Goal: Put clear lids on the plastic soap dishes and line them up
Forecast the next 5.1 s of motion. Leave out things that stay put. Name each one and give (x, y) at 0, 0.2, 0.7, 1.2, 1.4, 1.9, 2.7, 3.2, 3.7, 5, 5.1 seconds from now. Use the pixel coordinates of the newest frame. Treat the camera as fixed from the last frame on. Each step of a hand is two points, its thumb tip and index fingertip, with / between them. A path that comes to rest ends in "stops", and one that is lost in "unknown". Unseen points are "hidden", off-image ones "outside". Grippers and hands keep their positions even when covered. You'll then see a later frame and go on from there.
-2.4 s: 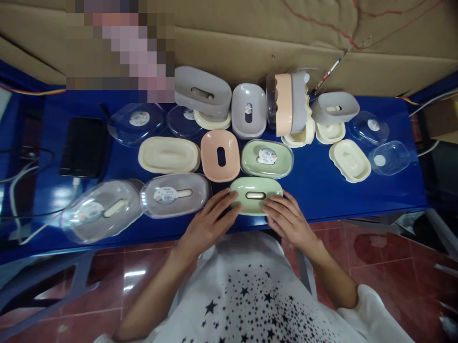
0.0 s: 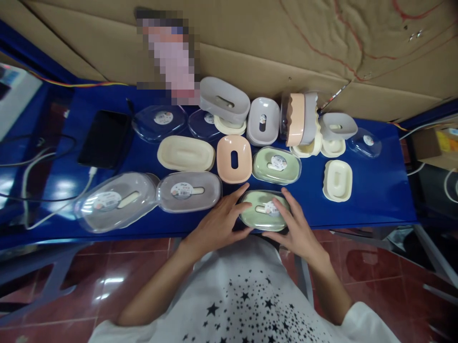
green oval soap dish: (263, 211) (263, 209) (259, 215) (201, 233) (194, 233) (145, 212) (125, 193) stops
clear lid with sticker: (266, 209) (266, 207) (263, 214) (202, 232) (194, 233) (142, 211) (123, 189) stops
peach oval soap dish: (234, 159) (234, 159) (234, 159) (234, 159) (234, 159) (234, 159) (234, 160) (251, 202) (267, 220) (264, 203) (263, 202)
cream oval soap dish base: (185, 154) (185, 154) (185, 154) (185, 154) (185, 154) (185, 154) (185, 154) (185, 154) (183, 153) (266, 204) hidden
left hand: (250, 225)/(253, 205) (250, 224)/(253, 206) (245, 232)/(249, 210) (187, 251)/(180, 235) (182, 254)/(171, 237) (143, 238)/(96, 226) (124, 229)/(57, 213) (238, 232)/(248, 223) (247, 233)/(258, 228) (241, 225)/(255, 219) (213, 222)/(224, 212)
right hand: (264, 232)/(273, 200) (266, 228)/(271, 203) (263, 237)/(264, 209) (231, 214)/(210, 204) (221, 209)/(200, 198) (220, 238)/(210, 202) (226, 193)/(220, 174) (263, 226)/(254, 220) (208, 163)/(205, 161) (277, 224)/(272, 213) (277, 224)/(269, 215)

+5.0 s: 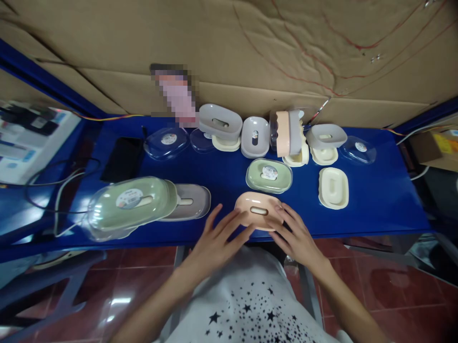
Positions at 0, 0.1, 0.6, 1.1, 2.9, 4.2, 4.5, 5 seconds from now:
green oval soap dish: (134, 204) (134, 204) (156, 179) (174, 162) (185, 163) stops
clear lid with sticker: (132, 200) (132, 200) (154, 175) (171, 159) (185, 160) stops
clear lid with sticker: (166, 143) (166, 143) (166, 143) (166, 143) (166, 138) (247, 212) (253, 211) (255, 209)
left hand: (235, 233)/(248, 226) (208, 230)/(216, 219) (162, 190)/(153, 166) (175, 171)/(169, 152) (182, 143)/(169, 123) (249, 225)/(259, 193) (256, 224)/(267, 193) (260, 232)/(261, 194)
right hand: (273, 233)/(266, 221) (272, 233)/(263, 223) (265, 232)/(252, 222) (261, 229)/(253, 221) (263, 229)/(250, 221) (264, 227)/(250, 218) (281, 219)/(276, 205) (267, 225)/(266, 203)

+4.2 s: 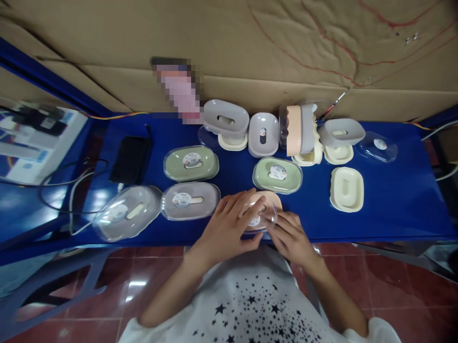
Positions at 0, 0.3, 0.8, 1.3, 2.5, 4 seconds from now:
peach oval soap dish: (262, 209) (265, 210) (263, 211) (263, 211) (262, 212) (244, 180)
clear lid with sticker: (255, 214) (261, 214) (264, 211) (265, 210) (264, 212) (247, 179)
green soap dish with clear lid: (278, 175) (278, 175) (278, 175) (278, 175) (278, 175) (298, 182)
left hand: (257, 228)/(268, 197) (264, 228)/(277, 197) (268, 236)/(270, 197) (265, 233)/(264, 198) (195, 122)/(175, 93) (247, 197)/(255, 179)
right hand: (272, 230)/(258, 221) (290, 222)/(286, 208) (276, 228)/(275, 206) (273, 227)/(276, 207) (278, 225)/(281, 206) (307, 208)/(309, 192)

